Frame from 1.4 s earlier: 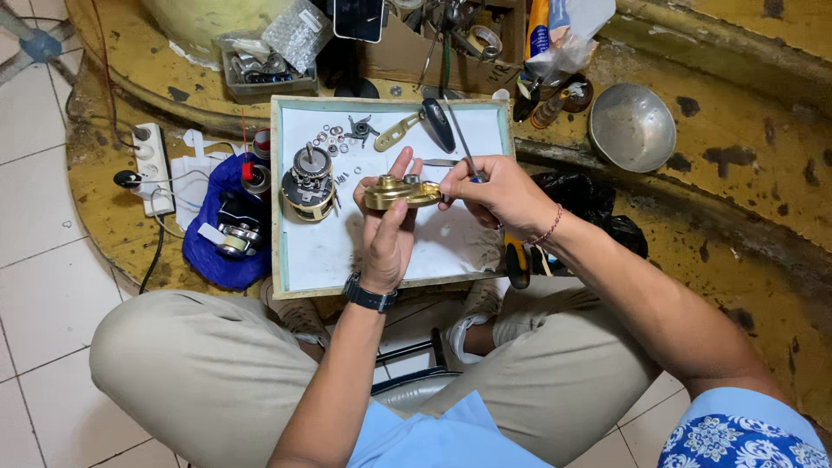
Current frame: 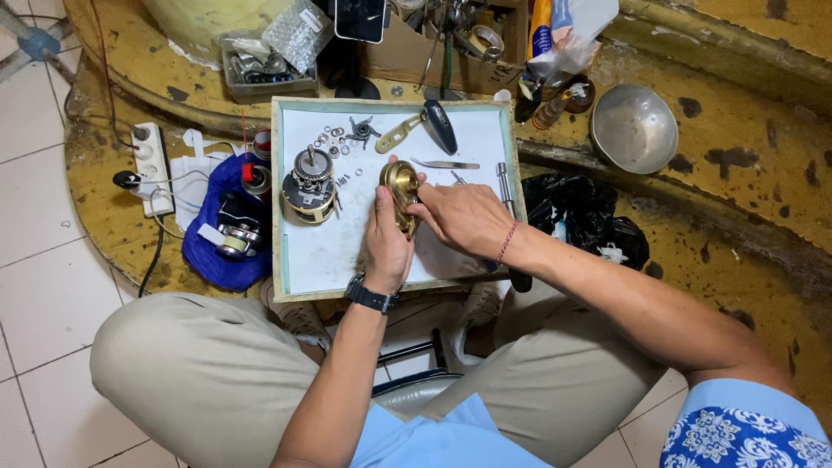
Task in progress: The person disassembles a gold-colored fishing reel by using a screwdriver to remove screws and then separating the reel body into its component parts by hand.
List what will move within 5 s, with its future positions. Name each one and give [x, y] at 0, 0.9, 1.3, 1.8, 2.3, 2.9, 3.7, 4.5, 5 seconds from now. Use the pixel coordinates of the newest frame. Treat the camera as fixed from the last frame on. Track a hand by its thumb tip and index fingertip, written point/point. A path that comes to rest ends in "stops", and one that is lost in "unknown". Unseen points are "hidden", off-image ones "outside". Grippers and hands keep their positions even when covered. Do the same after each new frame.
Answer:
left hand: [380, 187]/[398, 163] [378, 187]/[406, 180] [375, 185]/[406, 177] [371, 186]/[399, 176] [373, 183]/[397, 175] [371, 181]/[399, 175] [372, 176]/[401, 171] [377, 184]/[396, 170] [381, 188]/[392, 165]
right hand: [415, 204]/[431, 212] [410, 207]/[404, 194] [414, 203]/[410, 196] [408, 200]/[400, 197] [407, 202]/[400, 197] [411, 198]/[407, 192] [408, 197]/[409, 190] [407, 198]/[413, 187] [411, 193]/[419, 190]

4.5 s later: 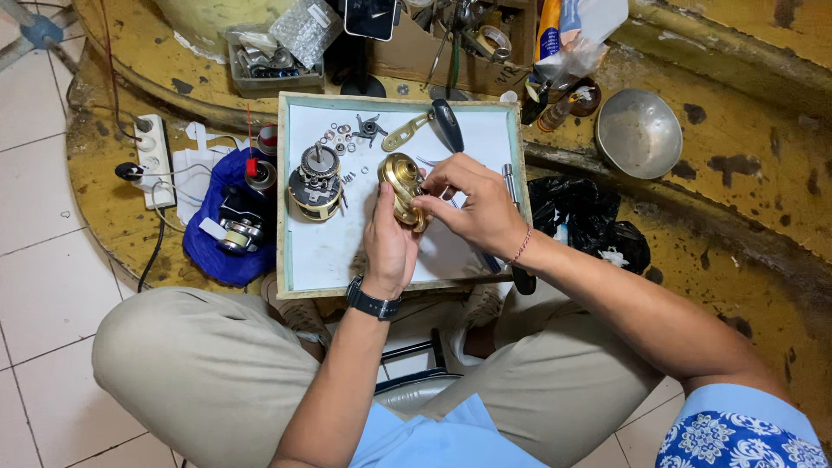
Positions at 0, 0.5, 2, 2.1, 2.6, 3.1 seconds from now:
gold fishing reel side plate: [403, 190] [410, 184] [410, 175] stops
left hand: [385, 183]/[404, 169] [389, 187]/[399, 164] [392, 206]/[385, 181] [394, 207]/[387, 177] [397, 209]/[389, 173] [402, 198]/[392, 155]
right hand: [415, 198]/[422, 187] [419, 193]/[427, 191] [432, 184]/[430, 174] stops

